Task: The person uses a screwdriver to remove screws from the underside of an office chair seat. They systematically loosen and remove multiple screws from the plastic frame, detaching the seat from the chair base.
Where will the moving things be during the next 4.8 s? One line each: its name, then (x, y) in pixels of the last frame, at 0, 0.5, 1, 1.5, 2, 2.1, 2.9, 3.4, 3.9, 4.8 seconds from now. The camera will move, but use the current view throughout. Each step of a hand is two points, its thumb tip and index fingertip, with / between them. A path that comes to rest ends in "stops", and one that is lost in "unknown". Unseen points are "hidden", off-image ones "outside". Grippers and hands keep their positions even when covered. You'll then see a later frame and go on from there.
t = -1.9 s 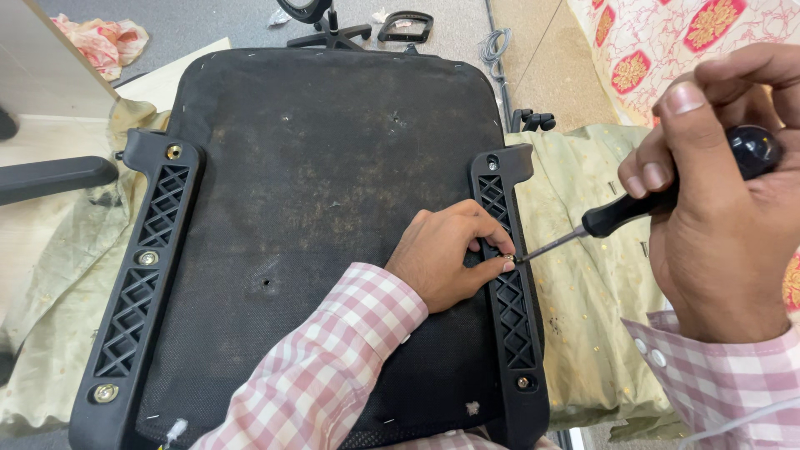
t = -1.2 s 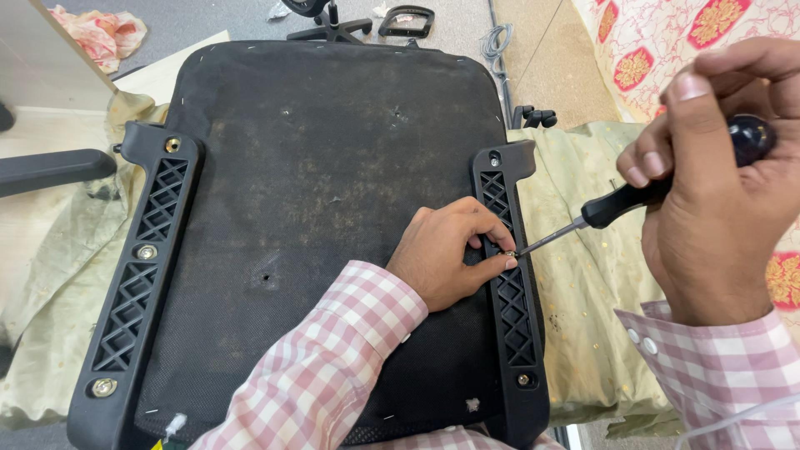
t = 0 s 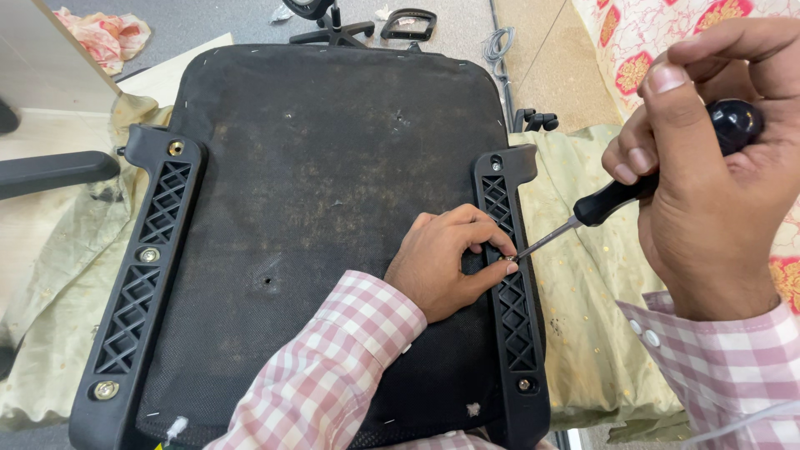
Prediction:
black-handled screwdriver: (631, 188) (600, 165) (608, 161) (639, 177) (589, 172) (589, 170) (600, 153) (606, 152) (611, 153) (673, 184)
small metal screw: (512, 260) (511, 259) (509, 258) (510, 259) (511, 260) (511, 261) (519, 253) (525, 257) (528, 253) (518, 258)
left hand: (515, 271)/(506, 263) (513, 269)/(508, 260) (512, 269)/(506, 262) (515, 273)/(507, 264) (516, 274)/(507, 263) (515, 275)/(508, 262) (531, 259)/(526, 248) (524, 265)/(525, 250) (530, 263)/(529, 248) (524, 272)/(529, 245)
right hand: (661, 78)/(684, 78) (612, 39)/(629, 51) (641, 49)/(661, 50) (678, 84)/(685, 73) (589, 112)/(650, 98) (583, 110)/(650, 94) (587, 130)/(613, 76) (566, 154)/(605, 101) (578, 176)/(590, 124) (688, 181)/(660, 165)

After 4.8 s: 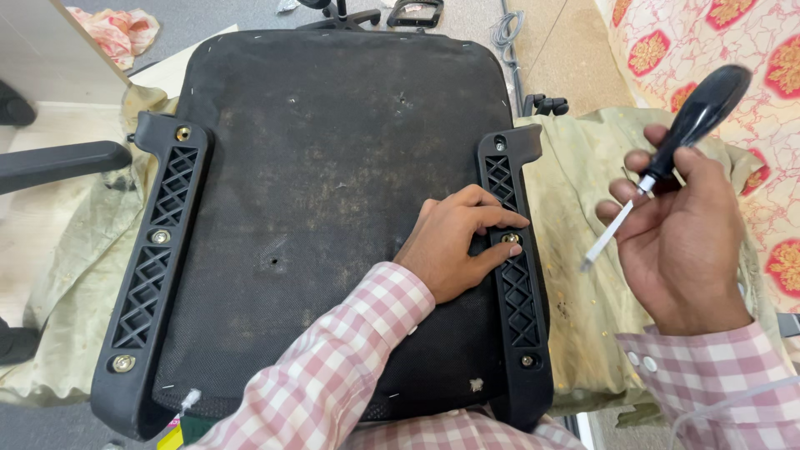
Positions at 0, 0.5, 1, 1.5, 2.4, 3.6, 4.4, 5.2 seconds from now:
black-handled screwdriver: (668, 157) (572, 258) (557, 248) (547, 240) (546, 240) (641, 280) (606, 319) (597, 332)
small metal screw: (512, 238) (508, 205) (310, 209) (87, 270) hidden hidden hidden hidden
small metal screw: (528, 361) (528, 361) (528, 361) (528, 361) (528, 361) (528, 361) (511, 359) hidden
left hand: (519, 251)/(524, 225) (513, 196)/(500, 191) (309, 212)/(307, 213) (98, 267)/(89, 264) (97, 237)/(91, 235) (538, 419)/(521, 319) (534, 392)/(517, 362) (541, 387)/(510, 372)
right hand: (683, 154)/(655, 139) (539, 249)/(546, 241) (510, 243)/(533, 233) (508, 243)/(520, 226) (513, 242)/(525, 228) (609, 320)/(602, 282) (589, 378)/(578, 332) (566, 393)/(572, 343)

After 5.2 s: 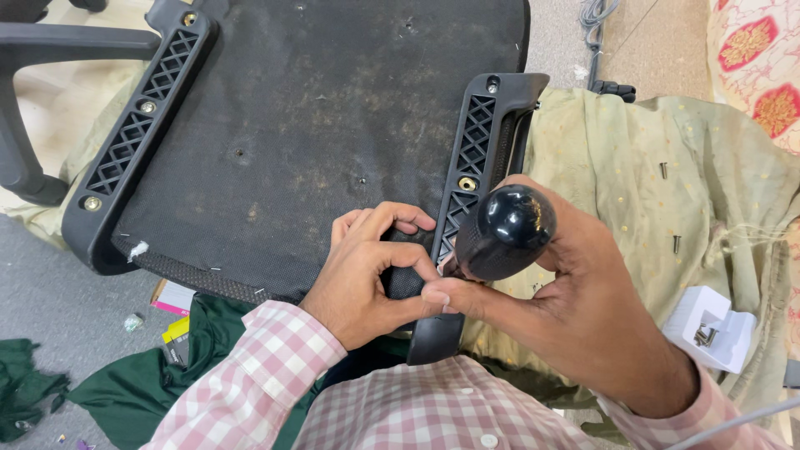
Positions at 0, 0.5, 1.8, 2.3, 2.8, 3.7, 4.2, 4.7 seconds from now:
black-handled screwdriver: (490, 244) (488, 255) (494, 234) (487, 256) (491, 229) (501, 243) (492, 248) (506, 229)
right hand: (444, 298)/(461, 249) (441, 308)/(456, 267) (467, 290)/(454, 237) (465, 306)/(446, 260) (466, 291)/(447, 246) (473, 295)/(458, 252) (466, 301)/(451, 256) (475, 289)/(460, 237)

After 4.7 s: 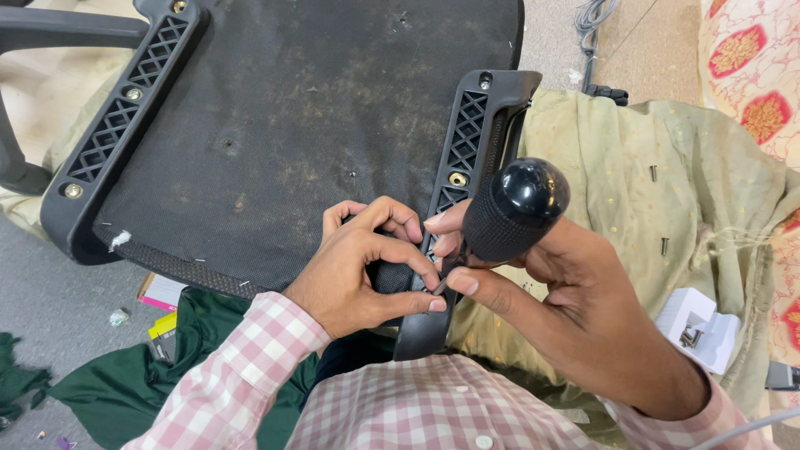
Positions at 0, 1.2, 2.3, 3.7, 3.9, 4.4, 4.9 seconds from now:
black-handled screwdriver: (498, 225) (448, 236) (444, 247) (451, 223) (443, 215) (390, 286) (448, 241)
left hand: (439, 318)/(430, 293) (435, 314)/(420, 292) (442, 315)/(417, 295) (437, 318)/(425, 290) (436, 314)/(424, 292) (429, 312)/(428, 289) (428, 317)/(417, 246)
right hand: (466, 285)/(451, 232) (430, 319)/(406, 254) (435, 304)/(427, 255) (435, 289)/(430, 218) (430, 284)/(424, 232) (423, 328)/(413, 283) (431, 300)/(445, 247)

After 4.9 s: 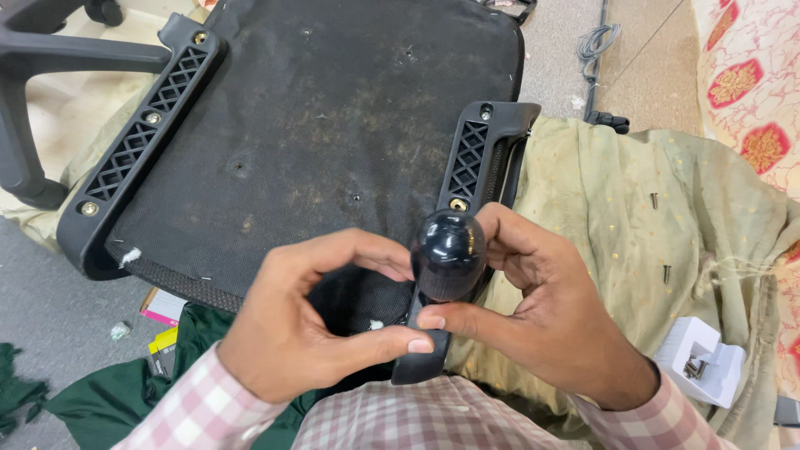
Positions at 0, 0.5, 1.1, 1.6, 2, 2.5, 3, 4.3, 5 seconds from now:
black-handled screwdriver: (446, 265) (413, 285) (434, 280) (436, 266) (456, 251) (464, 248) (455, 226) (461, 261) (470, 245)
small metal screw: hidden hidden hidden hidden (423, 330) (428, 341) (448, 331) (420, 329) (423, 329)
left hand: (426, 339)/(417, 269) (455, 338)/(411, 259) (445, 334)/(436, 281) (446, 324)/(430, 274) (418, 297)/(444, 217) (443, 285)/(464, 219) (425, 312)/(433, 289) (422, 340)/(425, 319) (424, 341)/(427, 318)
right hand: (429, 322)/(444, 271) (431, 347)/(434, 307) (432, 336)/(420, 285) (424, 342)/(413, 266) (436, 315)/(420, 280) (446, 313)/(424, 283) (436, 291)/(456, 261) (435, 321)/(426, 275) (457, 305)/(436, 262)

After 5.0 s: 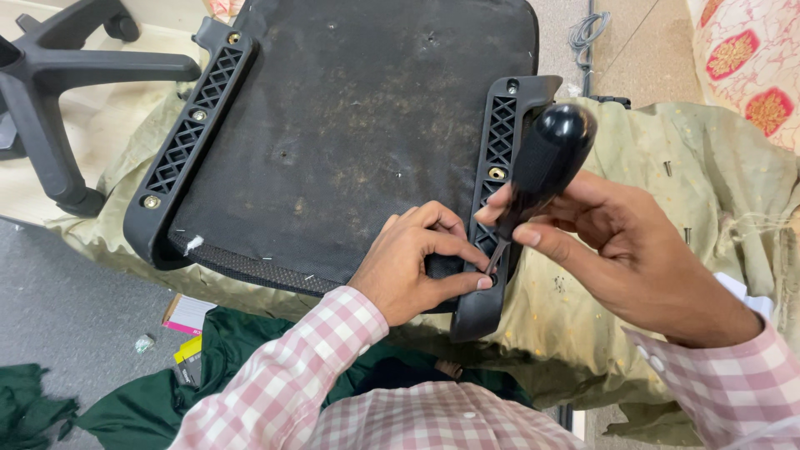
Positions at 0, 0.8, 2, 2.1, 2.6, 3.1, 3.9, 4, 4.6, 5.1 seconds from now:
black-handled screwdriver: (535, 184) (503, 204) (513, 200) (514, 192) (530, 202) (542, 197) (558, 197) (552, 201) (549, 198) (543, 194)
small metal screw: (488, 275) (476, 283) (461, 292) (463, 288) (473, 276) stops
left hand: (483, 292)/(484, 271) (481, 292)/(479, 273) (486, 302)/(482, 264) (487, 302)/(482, 265) (479, 283)/(483, 264) (483, 285)/(476, 272) (485, 288)/(471, 273) (484, 289)/(478, 270) (485, 284)/(476, 273) (488, 283)/(468, 277)
right hand: (527, 240)/(501, 206) (477, 255)/(490, 208) (487, 242)/(489, 193) (481, 237)/(493, 187) (500, 243)/(497, 204) (495, 225)/(509, 191) (508, 227)/(529, 200) (516, 239)/(517, 192) (499, 226)/(514, 185) (492, 225)/(511, 196)

